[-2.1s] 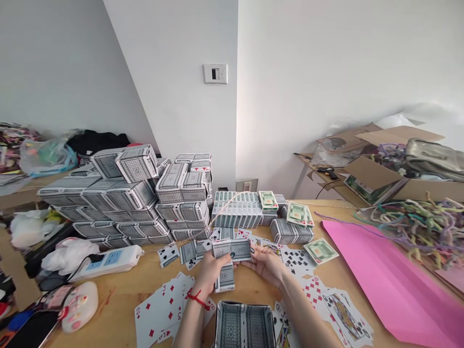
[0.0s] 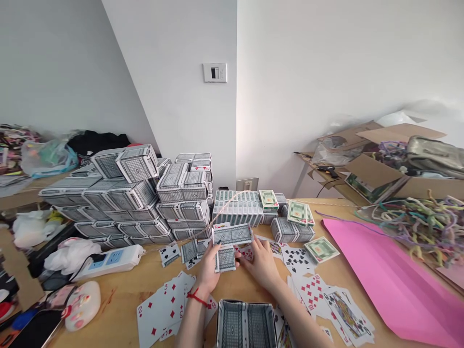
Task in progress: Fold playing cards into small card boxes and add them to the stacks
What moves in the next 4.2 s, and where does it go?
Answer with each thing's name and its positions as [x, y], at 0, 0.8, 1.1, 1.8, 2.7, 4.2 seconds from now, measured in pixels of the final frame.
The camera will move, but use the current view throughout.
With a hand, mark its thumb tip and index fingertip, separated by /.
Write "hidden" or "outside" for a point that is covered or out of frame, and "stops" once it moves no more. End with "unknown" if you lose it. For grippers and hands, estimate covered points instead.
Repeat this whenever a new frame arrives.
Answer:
left hand: [223, 244]/[226, 235] [218, 239]/[232, 238] [216, 239]/[229, 237] [229, 246]/[231, 235] [233, 247]/[221, 230] [241, 259]/[242, 263]
right hand: [245, 255]/[244, 239] [240, 258]/[245, 248] [244, 260]/[250, 248] [238, 262]/[234, 255] [246, 257]/[247, 264] [247, 255]/[252, 264]

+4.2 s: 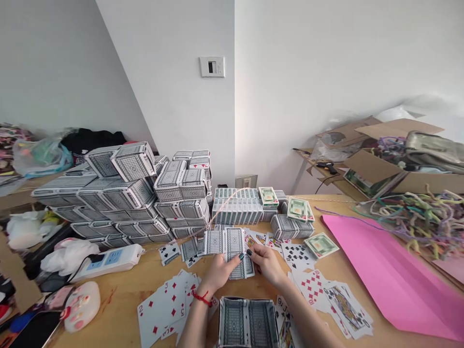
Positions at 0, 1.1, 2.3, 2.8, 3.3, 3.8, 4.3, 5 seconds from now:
interlocked folded playing cards: [229, 247] [230, 247] [222, 241] [229, 244] [234, 245] [230, 246] [229, 245] [226, 243]
left hand: [242, 256]/[242, 260] [247, 255]/[247, 245] [239, 246]/[237, 238] [242, 251]/[243, 241] [244, 256]/[243, 248] [240, 255]/[240, 248] [245, 259]/[244, 253] [242, 255]/[240, 245]
right hand: [247, 252]/[252, 262] [251, 244]/[243, 254] [245, 250]/[250, 258] [249, 259]/[248, 256] [249, 264]/[245, 260] [247, 254]/[245, 258] [250, 258]/[251, 263] [247, 252]/[251, 260]

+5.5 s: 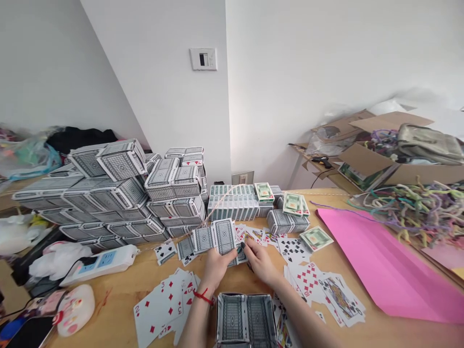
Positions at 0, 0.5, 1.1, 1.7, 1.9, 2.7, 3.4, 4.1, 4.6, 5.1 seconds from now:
interlocked folded playing cards: [219, 239] [219, 239] [218, 239] [218, 239] [218, 239] [218, 237] [222, 239] [225, 246] [227, 256] [225, 258]
left hand: [239, 249]/[236, 237] [241, 252]/[236, 236] [240, 252]/[236, 238] [239, 252]/[235, 237] [238, 251]/[235, 237] [236, 247]/[232, 241] [226, 238]/[223, 252] [227, 242]/[230, 247] [233, 242]/[236, 257] [231, 249]/[234, 262]
right hand: [244, 245]/[251, 255] [244, 245]/[251, 255] [244, 243]/[249, 254] [245, 242]/[250, 254] [244, 242]/[251, 254] [260, 230]/[260, 226] [238, 251]/[242, 258] [229, 280]/[234, 267] [238, 250]/[242, 244] [247, 244]/[249, 233]

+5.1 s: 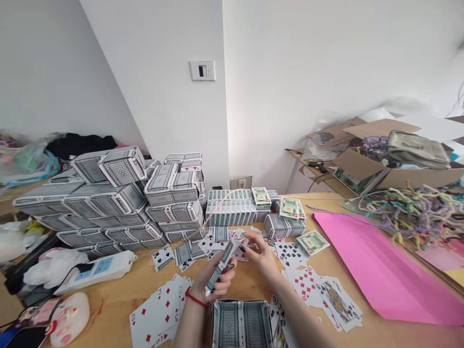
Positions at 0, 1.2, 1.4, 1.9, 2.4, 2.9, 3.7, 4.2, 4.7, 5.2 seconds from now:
interlocked folded playing cards: [223, 263] [218, 240] [219, 238] [222, 239] stops
red face playing card: [247, 243] [247, 243] [247, 243] [247, 243] [252, 254] [251, 242] [253, 248] stops
left hand: [229, 254]/[232, 267] [228, 248]/[231, 247] [227, 248]/[228, 249] [229, 249]/[228, 255] stops

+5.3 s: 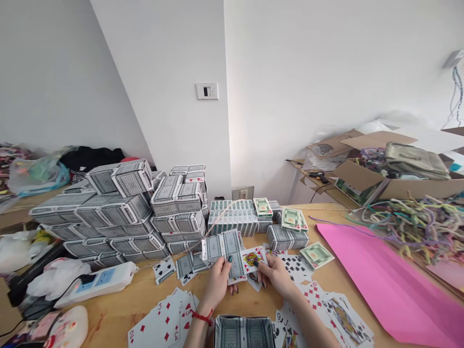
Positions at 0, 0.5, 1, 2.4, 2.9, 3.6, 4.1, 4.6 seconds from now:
interlocked folded playing cards: [226, 250] [227, 252] [233, 249] [234, 252] [230, 253] [224, 250] [233, 255] [234, 256]
left hand: [233, 261]/[230, 270] [234, 262]/[231, 272] [235, 264]/[238, 256] [236, 265]/[243, 258] [239, 263]/[239, 269] [235, 261]/[235, 265] [240, 266]/[242, 270] [239, 268]/[243, 266]
right hand: [255, 261]/[260, 273] [251, 263]/[256, 282] [256, 256]/[256, 260] [251, 259]/[250, 263] [247, 266]/[243, 265] [253, 264]/[245, 268] [246, 273]/[250, 277] [245, 278]/[249, 281]

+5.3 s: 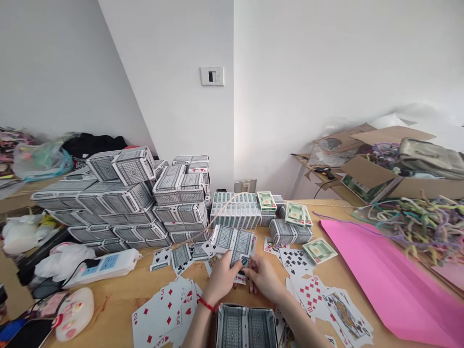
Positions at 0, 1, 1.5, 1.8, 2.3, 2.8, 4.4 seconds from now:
interlocked folded playing cards: [236, 247] [229, 249] [228, 251] [227, 249] [239, 268] [224, 248] [222, 256]
left hand: [242, 261]/[242, 264] [240, 261]/[240, 261] [239, 260]/[240, 267] [239, 260]/[240, 269] [226, 249]/[234, 245] [220, 248]/[214, 237] [221, 249]/[221, 249]
right hand: [241, 270]/[244, 269] [249, 256]/[249, 264] [247, 259]/[240, 263] [247, 262]/[247, 262] [258, 248]/[261, 257] [246, 264]/[247, 242] [241, 264]/[250, 242]

